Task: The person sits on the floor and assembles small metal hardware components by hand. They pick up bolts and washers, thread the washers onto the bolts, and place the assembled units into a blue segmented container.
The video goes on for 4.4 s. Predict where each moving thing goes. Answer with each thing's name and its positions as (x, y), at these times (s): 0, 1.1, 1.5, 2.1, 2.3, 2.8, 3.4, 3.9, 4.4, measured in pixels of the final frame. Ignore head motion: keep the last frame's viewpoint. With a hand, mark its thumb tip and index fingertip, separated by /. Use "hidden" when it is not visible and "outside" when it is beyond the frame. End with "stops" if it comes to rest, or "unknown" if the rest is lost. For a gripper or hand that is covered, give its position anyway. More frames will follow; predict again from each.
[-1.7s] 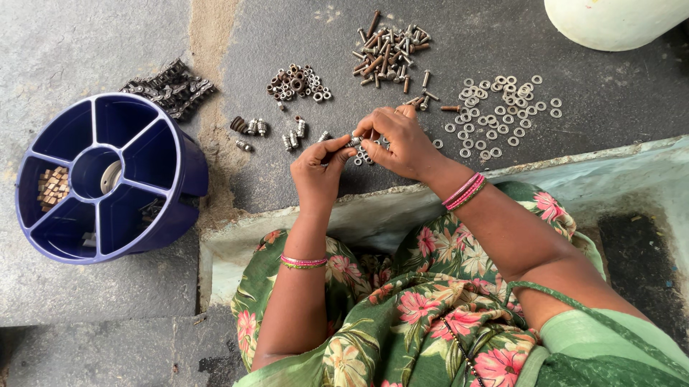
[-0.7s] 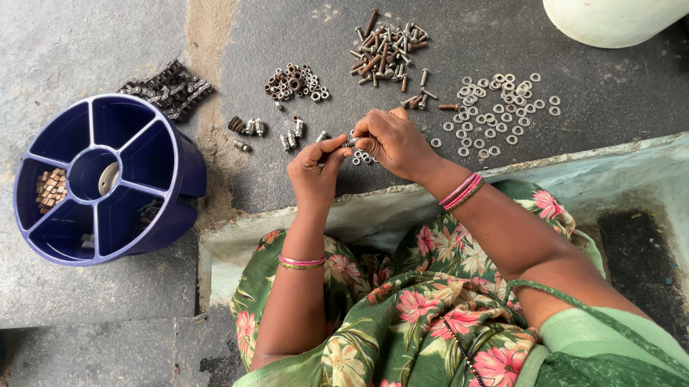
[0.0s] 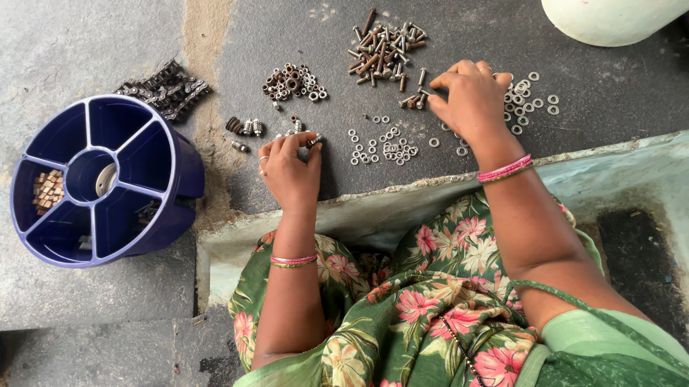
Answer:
small silver bolt: (427, 94) (325, 137) (322, 143) (328, 141) (329, 141) (331, 143) (344, 143) (349, 144) (350, 142)
bunch of small washers: (385, 146) (385, 146) (385, 146) (380, 152) (370, 151) (378, 149) (362, 150) (370, 158) (370, 158)
left hand: (318, 147)/(310, 137) (320, 141)/(316, 140) (320, 147)/(315, 145) (332, 144)/(322, 149) (333, 145)/(322, 149) (333, 147)/(325, 150) (345, 146)/(346, 138) (352, 151)/(346, 134) (350, 151)/(343, 130)
right hand: (431, 97)/(435, 86) (348, 166)/(341, 139) (392, 157)/(389, 133) (380, 180)/(365, 139) (363, 168)/(361, 145) (392, 181)/(366, 133) (376, 154)/(372, 144) (378, 126)/(371, 117) (363, 137)/(355, 130)

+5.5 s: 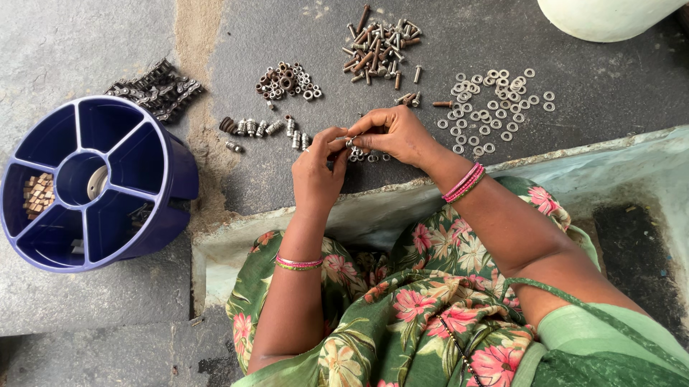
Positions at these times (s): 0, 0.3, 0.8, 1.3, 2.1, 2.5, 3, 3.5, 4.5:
small silver bolt: (348, 142) (347, 141) (349, 146) hidden hidden (318, 140) (321, 138) (339, 140) (343, 144)
bunch of small washers: (368, 154) (368, 154) (368, 154) (368, 154) (368, 154) (359, 152) (369, 149) (355, 147) (367, 154)
left hand: (349, 148)/(338, 130) (348, 148)/(335, 130) (346, 148)/(342, 135) (325, 159)/(318, 152) (320, 155)/(309, 149) (320, 148)/(316, 128) (327, 143)/(322, 129) (341, 145)/(337, 132) (345, 149)/(332, 124)
right hand: (356, 141)/(350, 133) (360, 139)/(354, 130) (361, 145)/(356, 139) (344, 162)/(333, 152) (349, 155)/(346, 146) (350, 165)/(345, 141) (373, 177)/(353, 143) (364, 156)/(360, 148) (353, 146)/(351, 137)

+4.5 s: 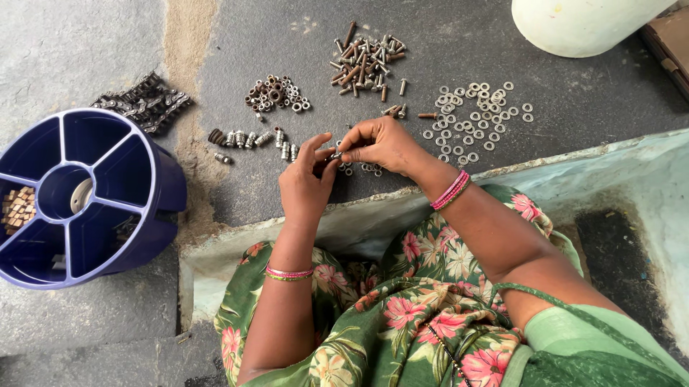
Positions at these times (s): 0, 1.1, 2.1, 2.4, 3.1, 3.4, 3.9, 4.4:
bunch of small washers: (361, 166) (361, 166) (361, 166) (361, 166) (355, 160) (353, 158) (344, 156) (352, 152)
right hand: (345, 157)/(343, 149) (345, 149)/(342, 138) (344, 151)/(341, 141) (341, 154)/(342, 147) (336, 165)/(338, 149) (348, 177)/(344, 157) (345, 164)/(351, 160) (339, 161)/(340, 145)

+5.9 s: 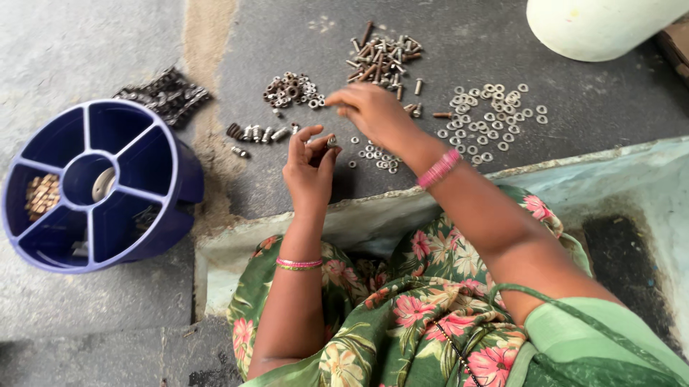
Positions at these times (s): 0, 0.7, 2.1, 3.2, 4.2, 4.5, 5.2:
small silver bolt: (418, 86) (418, 86) (418, 86) (418, 86) (418, 86) (402, 92) (366, 104)
bunch of silver nuts: (309, 94) (319, 117) (324, 113) (330, 111) stops
left hand: (334, 149)/(320, 130) (326, 148)/(310, 133) (329, 149)/(316, 128) (329, 148)/(311, 128) (329, 145)/(313, 136) (330, 146)/(322, 145) (340, 141)/(332, 123)
right hand: (342, 113)/(332, 102) (335, 108)/(325, 109) (331, 146)/(330, 123) (330, 143)/(332, 130) (327, 137)/(340, 128) (370, 82)/(364, 84) (372, 105)/(368, 98)

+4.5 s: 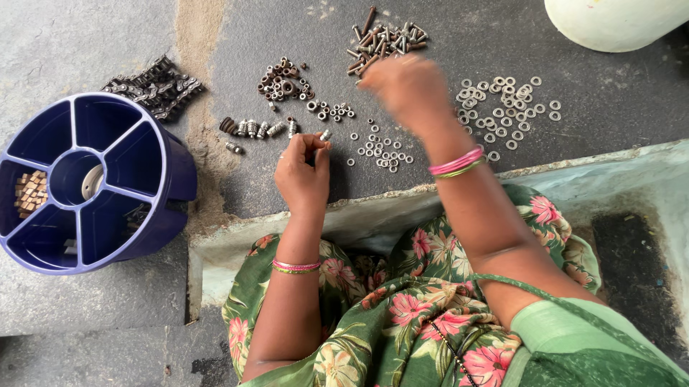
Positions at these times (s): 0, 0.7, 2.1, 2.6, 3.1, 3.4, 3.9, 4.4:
small silver bolt: (402, 87) (365, 104) (327, 136) (329, 134) (334, 142) (335, 146) hidden hidden
left hand: (327, 147)/(319, 146) (337, 143)/(328, 124) (327, 138)/(321, 135) (330, 136)/(324, 133) (336, 143)/(330, 136) (332, 149)/(329, 139) (314, 155)/(309, 149) (344, 162)/(340, 154)
right hand: (371, 79)/(364, 81) (372, 104)/(368, 97) (343, 172)/(345, 155) (384, 176)/(373, 140) (363, 174)/(361, 148) (377, 173)/(359, 153) (367, 150)/(367, 146) (376, 168)/(363, 148)

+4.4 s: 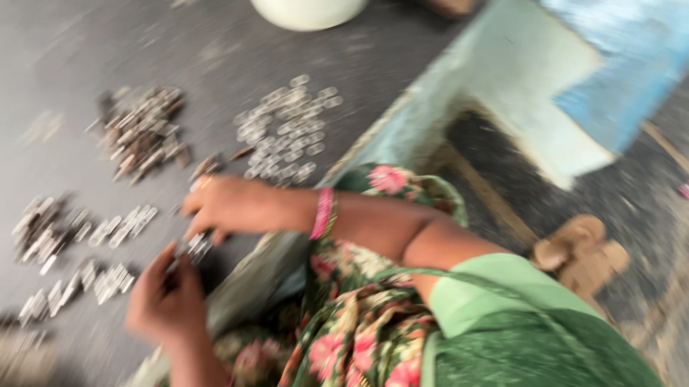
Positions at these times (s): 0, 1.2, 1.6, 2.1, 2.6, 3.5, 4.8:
bunch of small washers: (198, 246) (168, 262) (168, 262) (168, 262) (168, 262) (168, 262) (203, 228)
left hand: (182, 256)/(172, 253) (193, 245)/(163, 234) (201, 246)/(156, 231) (192, 245)/(146, 236) (193, 245)/(150, 236) (184, 249)/(159, 238) (184, 247)/(171, 241)
right hand: (217, 240)/(186, 235) (192, 228)/(189, 220) (185, 240)/(180, 235) (181, 232)/(176, 227) (188, 234)/(179, 233) (192, 243)/(186, 239) (227, 244)/(192, 221)

